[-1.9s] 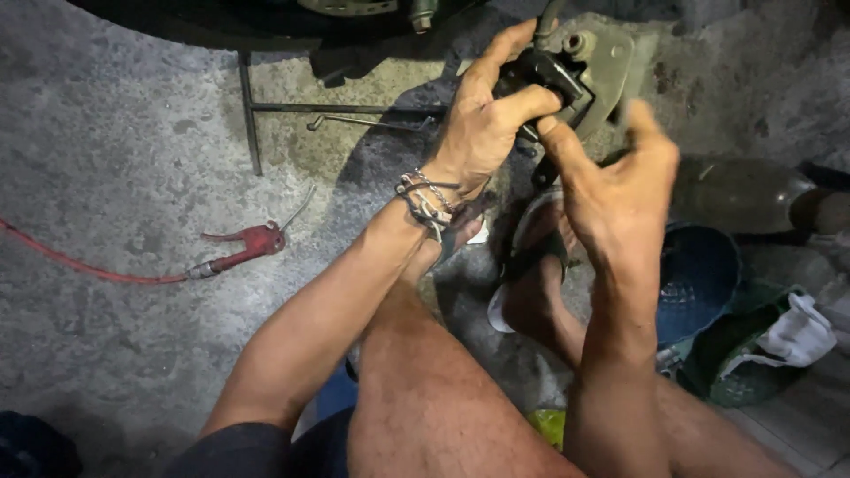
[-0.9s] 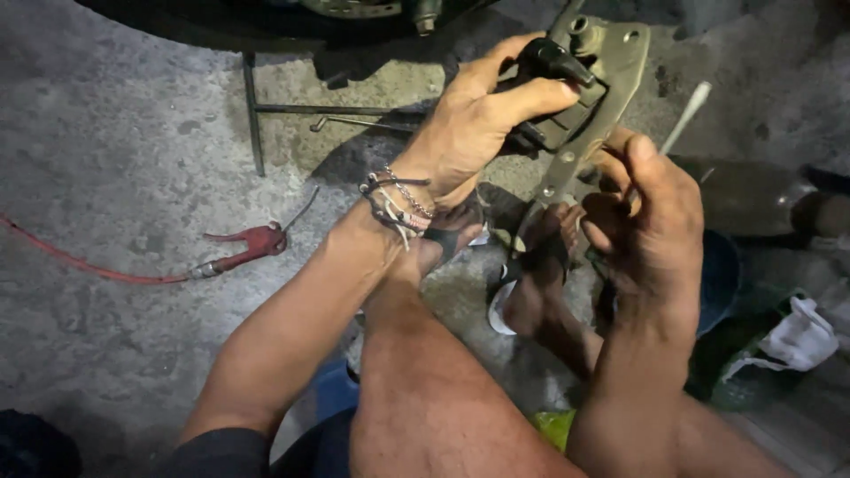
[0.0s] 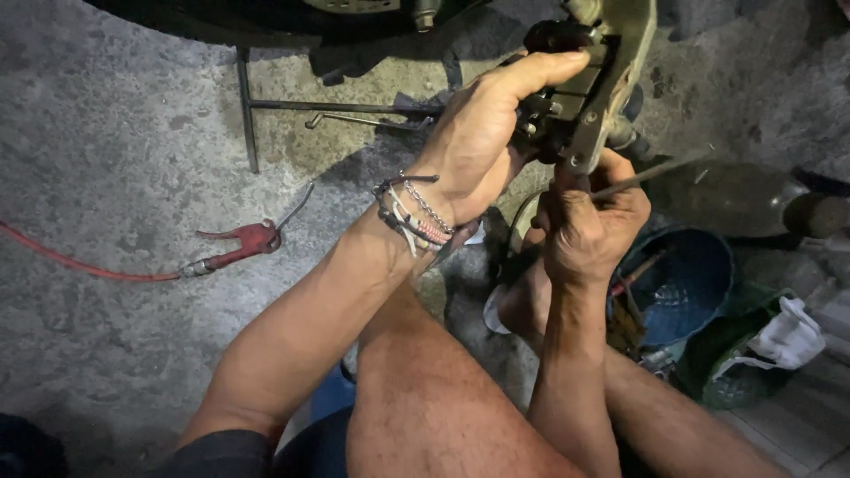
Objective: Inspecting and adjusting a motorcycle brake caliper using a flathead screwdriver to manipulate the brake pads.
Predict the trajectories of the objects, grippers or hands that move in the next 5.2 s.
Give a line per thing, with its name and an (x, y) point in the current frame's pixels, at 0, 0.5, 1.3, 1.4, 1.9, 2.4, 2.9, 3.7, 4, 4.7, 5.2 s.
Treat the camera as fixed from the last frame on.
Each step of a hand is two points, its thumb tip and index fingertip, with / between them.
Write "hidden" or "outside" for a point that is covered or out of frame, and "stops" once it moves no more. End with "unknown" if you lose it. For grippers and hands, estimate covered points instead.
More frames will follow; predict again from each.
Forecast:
motorcycle brake caliper with bracket: (587, 77) (582, 77) (586, 85) (582, 85) (565, 66) (531, 67) (517, 65) (546, 72) (556, 75) (567, 72) (575, 69)
flathead screwdriver with green handle: (624, 185) (629, 182) (610, 160) (604, 158) (583, 149) (491, 203) (491, 203) (491, 203) (491, 203) hidden hidden
bent metal socket wrench: (367, 122) (367, 122) (367, 122) (367, 122) (367, 122) (367, 122) (367, 122) (367, 122) (367, 122) (383, 138) (595, 195)
left hand: (558, 67)/(590, 54) (550, 71)/(579, 55) (556, 72)/(577, 64) (552, 77)/(575, 68) (545, 37)/(552, 43) (519, 38)/(515, 59) (497, 34)/(513, 29) (528, 47)/(548, 47) (536, 58)/(544, 28) (538, 65)/(532, 31) (529, 56)/(559, 35)
right hand: (575, 157)/(565, 160) (560, 157)/(573, 145) (547, 147)/(555, 183) (543, 143)/(536, 190) (575, 158)/(577, 132) (537, 174)/(496, 165) (475, 137)/(491, 173) (536, 152)/(521, 156) (529, 149)/(514, 163) (482, 182)/(487, 179) (628, 162)/(604, 153)

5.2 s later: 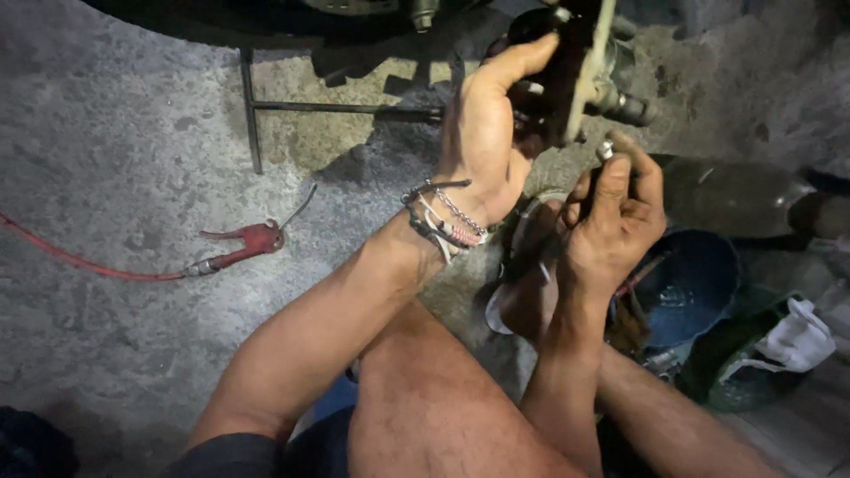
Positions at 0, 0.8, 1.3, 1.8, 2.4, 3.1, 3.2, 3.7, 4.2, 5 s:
motorcycle brake caliper with bracket: (574, 66) (563, 70) (564, 73) (553, 72) (550, 69) (554, 66) (555, 66) (552, 69) (553, 71) (548, 75)
bent metal socket wrench: (591, 193) (544, 224) (534, 211) (534, 182) (545, 187) (571, 198) (564, 197) (542, 226) (566, 139) (538, 151)
left hand: (527, 54)/(557, 32) (527, 43)/(548, 46) (522, 48)/(552, 33) (512, 45)/(534, 29) (512, 43)/(540, 46) (521, 40)/(529, 63) (523, 41)/(552, 57) (518, 43)/(539, 44) (518, 45)/(542, 35) (523, 50)/(544, 44)
right hand: (627, 160)/(604, 151) (592, 138)/(568, 131) (578, 154)/(562, 130) (569, 159)/(569, 160) (486, 177)/(491, 172) (598, 165)/(587, 142) (583, 165)/(573, 145) (569, 158)/(554, 136) (558, 139)/(567, 121) (546, 131)/(491, 125)

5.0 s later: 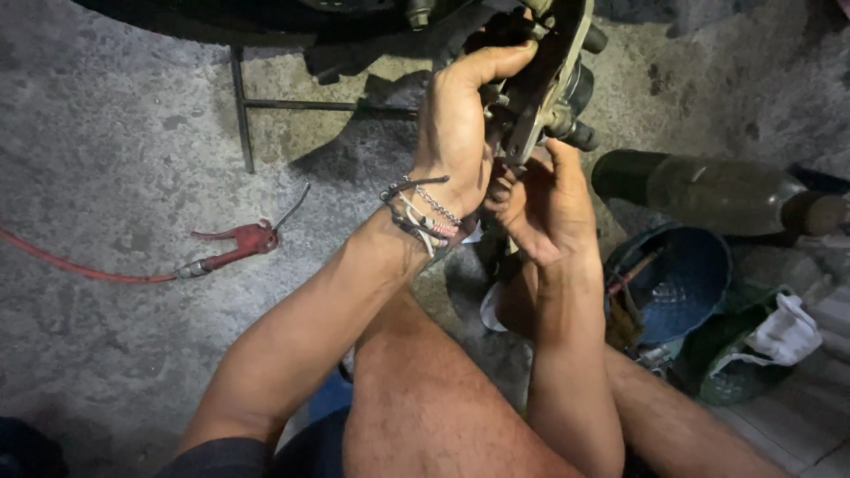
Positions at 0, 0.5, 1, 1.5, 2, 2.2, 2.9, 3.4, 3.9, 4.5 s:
bent metal socket wrench: (534, 154) (541, 152) (666, 193) (553, 152) (562, 138) (634, 59) (496, 195) (582, 156) (577, 161) (551, 168)
left hand: (519, 52)/(540, 46) (513, 52)/(536, 43) (509, 53)/(531, 38) (512, 54)/(537, 38) (513, 50)/(533, 35) (512, 52)/(531, 34) (507, 46)/(531, 28) (506, 45)/(527, 34) (518, 50)/(539, 54) (519, 53)/(519, 38)
right hand: (541, 132)/(487, 127) (548, 138)/(561, 158) (616, 179)/(586, 153) (518, 163)/(538, 149) (554, 110)/(570, 72) (604, 99)/(617, 52) (522, 175)/(533, 182) (532, 125)/(513, 130) (514, 134)/(515, 108) (524, 140)/(510, 133)

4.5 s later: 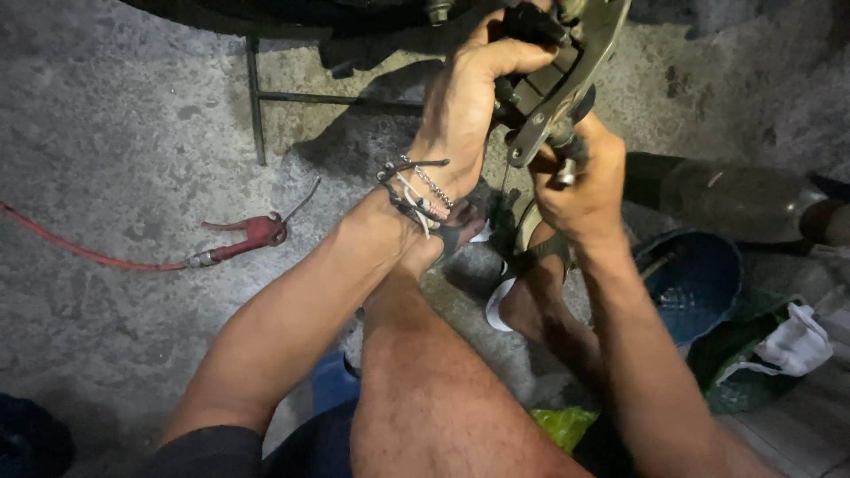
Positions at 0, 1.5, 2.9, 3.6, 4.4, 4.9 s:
motorcycle brake caliper with bracket: (558, 73) (553, 70) (567, 65) (563, 72) (571, 85) (584, 96)
bent metal socket wrench: (567, 169) (589, 170) (586, 174) (488, 216) (497, 206) (497, 206)
left hand: (541, 51)/(541, 36) (531, 43)/(543, 48) (539, 36)/(557, 16) (525, 63)/(553, 56) (537, 58)/(559, 13) (505, 56)/(556, 9)
right hand: (540, 140)/(526, 132) (558, 137)/(549, 140) (554, 140)/(597, 108) (503, 169)/(509, 186) (534, 158)/(539, 147) (544, 157)/(548, 157)

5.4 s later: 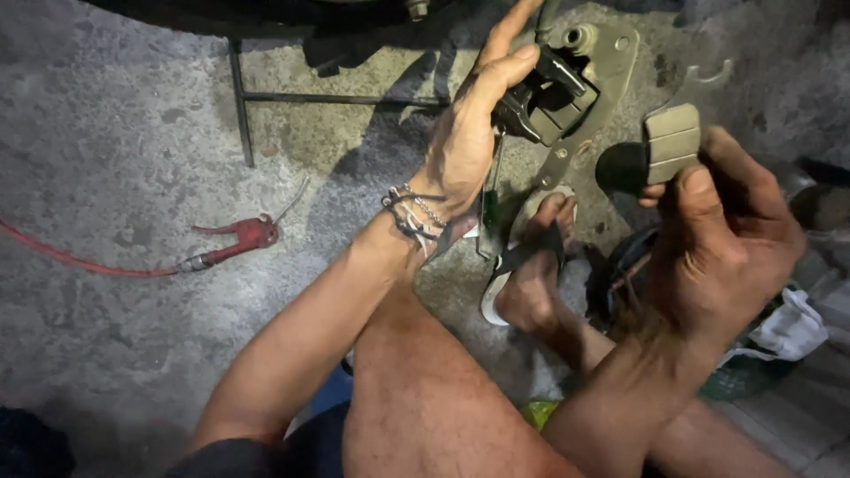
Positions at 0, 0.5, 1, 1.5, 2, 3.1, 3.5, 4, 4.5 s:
brake pad with black backing: (672, 142) (591, 164) (653, 202) (620, 161) (636, 169) (617, 128) (626, 106) (619, 110) (647, 135)
left hand: (519, 63)/outside (527, 60)/outside (526, 59)/outside (604, 155)/outside (599, 150)/outside (598, 157)/outside (598, 157)/outside (599, 159)/outside (601, 143)/outside
right hand: (689, 164)/(717, 136) (609, 178)/(631, 166) (664, 215)/(672, 177) (630, 208)/(614, 157) (633, 174)/(647, 153) (622, 134)/(639, 134) (647, 90)/(665, 87) (635, 108)/(656, 108) (675, 137)/(691, 140)

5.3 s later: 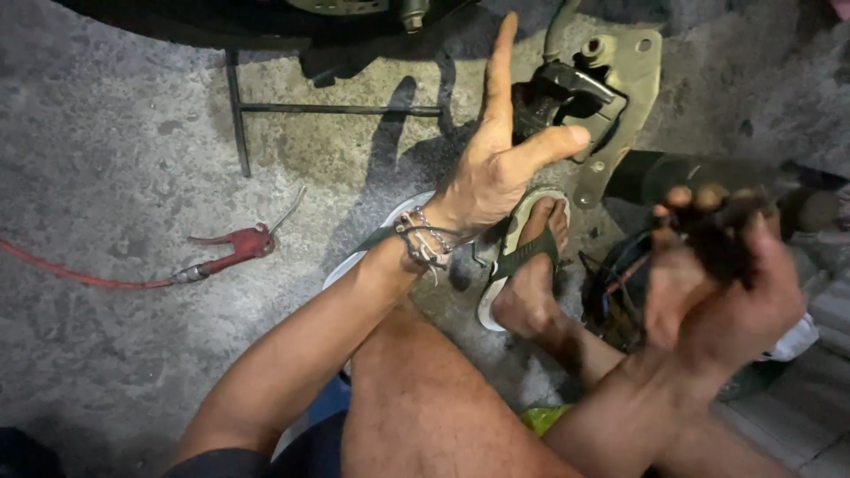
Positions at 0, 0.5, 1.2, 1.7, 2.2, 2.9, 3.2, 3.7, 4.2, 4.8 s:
motorcycle brake caliper with bracket: (590, 101) (577, 102) (571, 102) (568, 108) (612, 122) (619, 114) stops
brake pad with black backing: (720, 242) (662, 150) (632, 119) (631, 131) (653, 188) (553, 226) (579, 223) (583, 196) (581, 191) (585, 187)
left hand: (576, 137)/(512, 16) (566, 119)/(537, 41) (536, 125)/(532, 27) (535, 129)/(530, 29) (572, 101)/(539, 21) (571, 101)/(549, 22) (567, 100)/(548, 21) (566, 107)/(557, 30) (571, 109)/(547, 25) (606, 139)/(538, 19)
right hand: (761, 226)/(739, 201) (606, 120)/(604, 131) (555, 118)/(564, 138) (551, 127)/(566, 144) (669, 162)/(646, 155) (558, 239)/(577, 224) (546, 227)/(570, 204) (557, 211)/(582, 193) (552, 209)/(575, 200) (562, 204)/(581, 195)

